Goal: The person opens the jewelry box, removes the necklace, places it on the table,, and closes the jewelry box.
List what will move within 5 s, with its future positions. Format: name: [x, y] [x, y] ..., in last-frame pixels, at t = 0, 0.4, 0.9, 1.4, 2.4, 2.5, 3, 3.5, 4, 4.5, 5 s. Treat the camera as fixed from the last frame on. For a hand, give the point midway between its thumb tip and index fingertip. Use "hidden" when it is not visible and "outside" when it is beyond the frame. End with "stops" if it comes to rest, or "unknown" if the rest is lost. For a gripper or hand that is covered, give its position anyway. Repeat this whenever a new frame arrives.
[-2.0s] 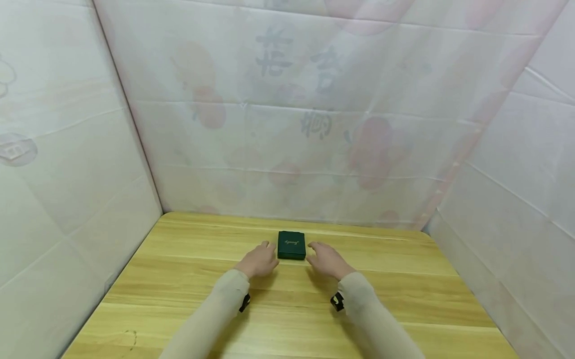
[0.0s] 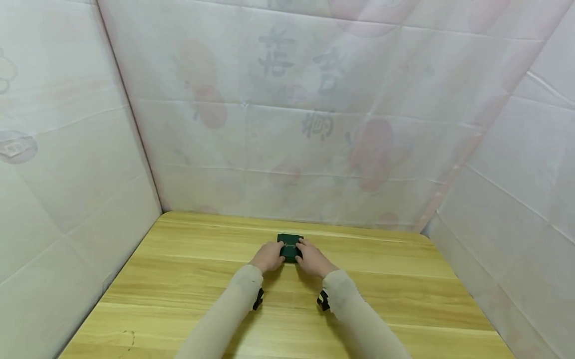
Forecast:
green jewelry box lid with gold lettering: [289, 246] [289, 248] [288, 250] [287, 252] [284, 259] [284, 260] [283, 264] [282, 268] stops
dark green jewelry box base: [290, 261] [289, 263] [288, 266] [287, 269] [284, 276] [284, 277] [283, 281] [282, 286] [281, 288] stops
left hand: [293, 254] [292, 257] [291, 256] [290, 260] [286, 267] [286, 268] [284, 272] [283, 276] [283, 280] [282, 281] [280, 274]
right hand: [303, 252] [303, 254] [302, 257] [301, 260] [298, 267] [298, 268] [297, 273] [296, 276] [296, 280] [295, 280] [297, 274]

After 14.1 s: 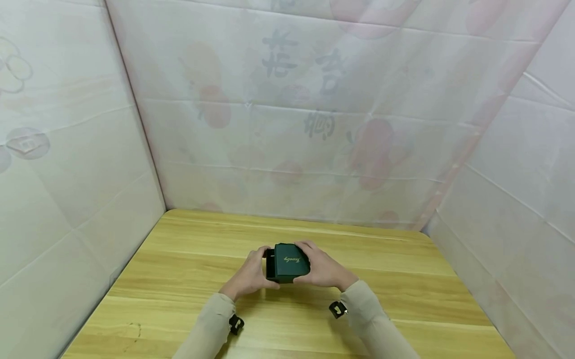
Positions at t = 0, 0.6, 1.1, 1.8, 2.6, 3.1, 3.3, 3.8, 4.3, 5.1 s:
green jewelry box lid with gold lettering: [292, 259] [299, 263] [305, 266] [316, 269] [330, 272] [335, 275] [339, 275] [343, 280] stops
dark green jewelry box base: [277, 276] [277, 275] [277, 274] [274, 276] [268, 278] [267, 280] stops
black pad with silver necklace: [271, 265] [273, 267] [275, 269] [274, 271] [268, 274] [267, 276] stops
left hand: [285, 268] [281, 269] [279, 271] [274, 274] [269, 274] [268, 277] stops
right hand: [300, 262] [307, 264] [312, 266] [324, 269] [338, 274] [344, 277] [346, 278] [351, 280] stops

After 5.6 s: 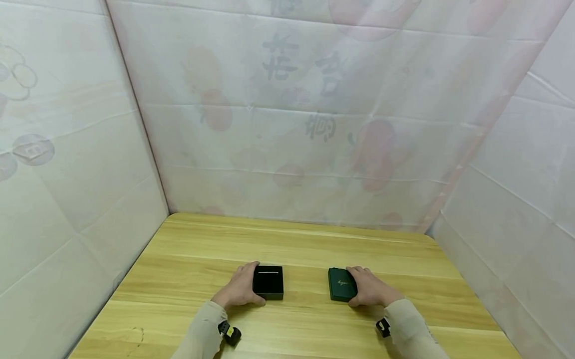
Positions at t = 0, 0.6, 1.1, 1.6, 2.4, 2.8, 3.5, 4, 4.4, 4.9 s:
right hand: [357, 287] [350, 279] [340, 272] [324, 271] [302, 274] [292, 275] [283, 280] stops

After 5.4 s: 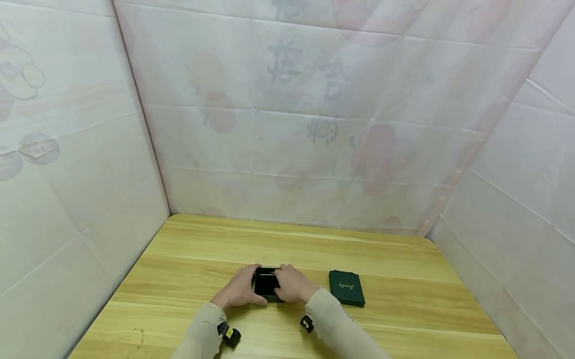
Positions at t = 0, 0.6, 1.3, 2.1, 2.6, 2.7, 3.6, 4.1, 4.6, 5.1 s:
right hand: [282, 286] [282, 285] [281, 281] [281, 278] [282, 276] [283, 276] [282, 276] [282, 274] stops

